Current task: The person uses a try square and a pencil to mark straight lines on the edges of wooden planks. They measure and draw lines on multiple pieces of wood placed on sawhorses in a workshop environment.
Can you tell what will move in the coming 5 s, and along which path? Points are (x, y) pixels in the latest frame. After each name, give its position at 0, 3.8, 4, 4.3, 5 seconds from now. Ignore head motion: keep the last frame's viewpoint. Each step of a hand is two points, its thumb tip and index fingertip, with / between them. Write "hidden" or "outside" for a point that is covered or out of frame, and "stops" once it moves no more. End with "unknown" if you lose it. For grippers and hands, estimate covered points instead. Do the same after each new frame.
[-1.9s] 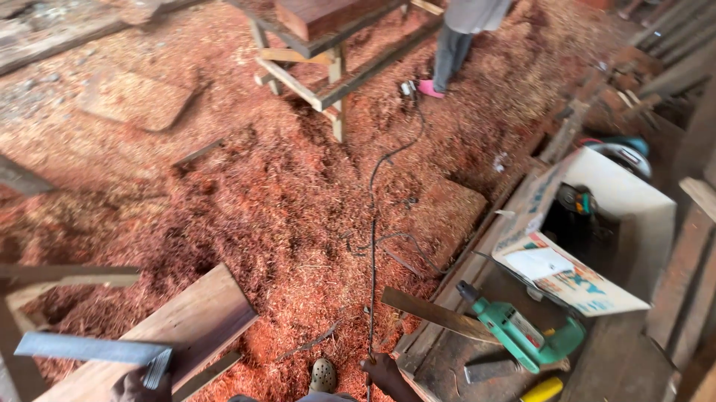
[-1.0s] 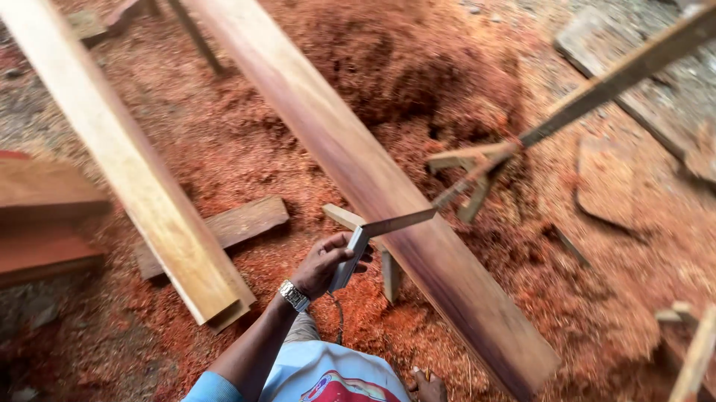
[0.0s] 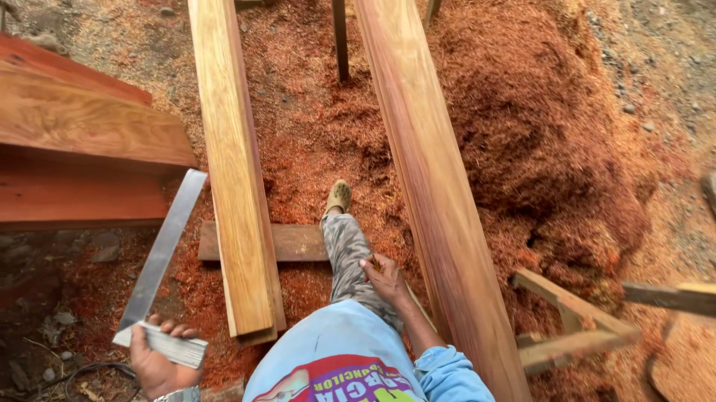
metal try square: (151, 277) outside outside outside outside
yellow pencil: (375, 265) hidden hidden hidden outside
left hand: (137, 323)/(157, 318) outside outside outside outside

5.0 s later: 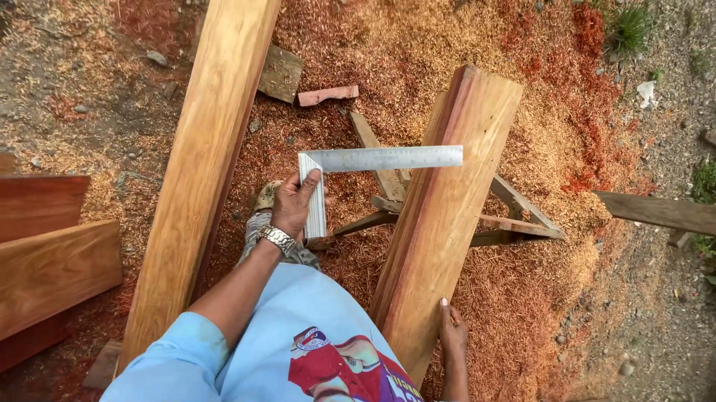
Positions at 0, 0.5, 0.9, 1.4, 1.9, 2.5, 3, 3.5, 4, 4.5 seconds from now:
metal try square: (356, 160) (437, 203) (447, 201) stops
yellow pencil: (452, 318) (452, 312) (455, 316) (455, 318) (456, 315) (456, 316) (526, 263) (520, 219) (516, 216) (511, 209)
left hand: (314, 167)/(317, 173) (412, 205)/(409, 207) (422, 202)/(412, 204) (422, 201)/(414, 206) (422, 198)/(415, 205) (422, 199)/(414, 205) (420, 201)/(414, 203) stops
right hand: (442, 301)/(443, 302) (443, 297)/(445, 300) (444, 301)/(451, 307) (444, 303)/(447, 308) (444, 299)/(438, 305) (443, 302)/(437, 304) (522, 254)/(508, 254) (509, 211)/(503, 208) (505, 208)/(502, 205) (498, 202)/(492, 200)

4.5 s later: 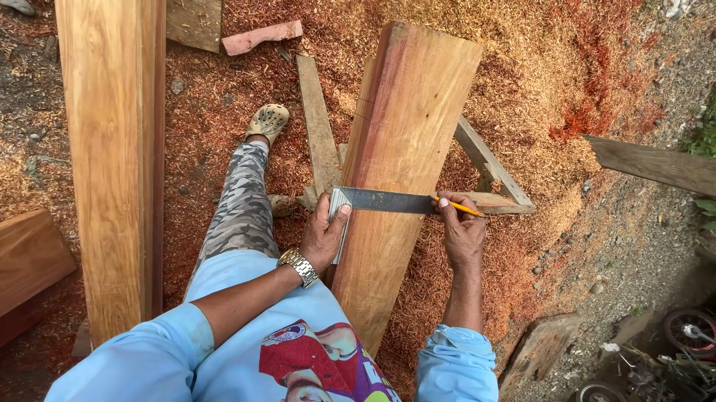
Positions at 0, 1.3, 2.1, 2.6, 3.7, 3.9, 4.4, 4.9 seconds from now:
metal try square: (380, 201) (393, 152) (396, 140) stops
yellow pencil: (460, 208) (477, 179) (483, 161) (482, 161) (482, 155) (482, 153) (480, 147) (492, 203)
left hand: (347, 206)/(341, 198) (357, 154)/(354, 155) (360, 145)/(356, 143) (359, 148)/(355, 147) (359, 148)/(354, 145) (359, 146)/(354, 143) (360, 146)/(352, 150) (354, 142)/(348, 137)
right hand: (444, 200)/(439, 195) (462, 163)/(457, 162) (467, 146)/(462, 143) (466, 146)/(462, 145) (464, 142)/(461, 138) (465, 140)/(460, 136) (463, 138)/(459, 138) (482, 182)/(474, 177)

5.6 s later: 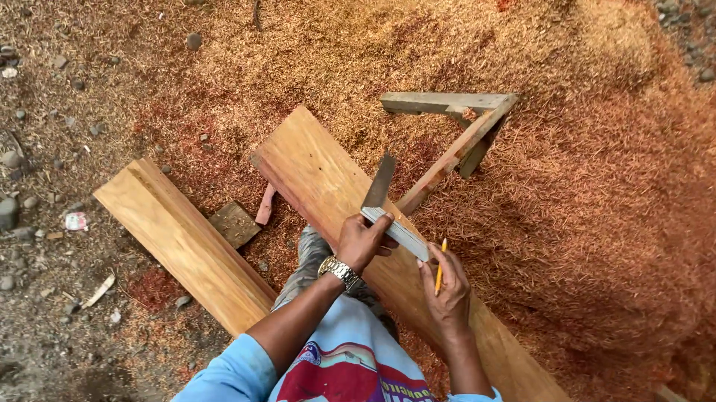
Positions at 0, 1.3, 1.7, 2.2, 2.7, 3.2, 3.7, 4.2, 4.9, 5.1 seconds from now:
metal try square: (376, 198) (387, 211) (386, 211) (385, 210) (378, 216) (380, 214) (382, 210) (381, 210) (380, 227) (383, 229)
yellow pencil: (441, 266) (437, 253) (436, 253) (434, 255) (433, 264) (433, 265) (435, 260) (422, 195) (390, 185) (393, 183)
left hand: (390, 215)/(390, 224) (403, 230)/(403, 250) (401, 229)/(402, 246) (425, 230)/(418, 258) (411, 257)/(410, 238) (412, 256)/(411, 237) (415, 251)/(411, 231) (413, 247)/(407, 243) (414, 258)/(413, 250) (415, 253)/(412, 247)
right hand: (422, 264)/(432, 245) (416, 254)/(423, 235) (414, 256)/(419, 236) (412, 259)/(418, 237) (414, 268)/(419, 249) (414, 270)/(419, 252) (414, 264)/(420, 245) (412, 191)/(407, 192) (380, 186)/(386, 194) (380, 183)/(387, 194)

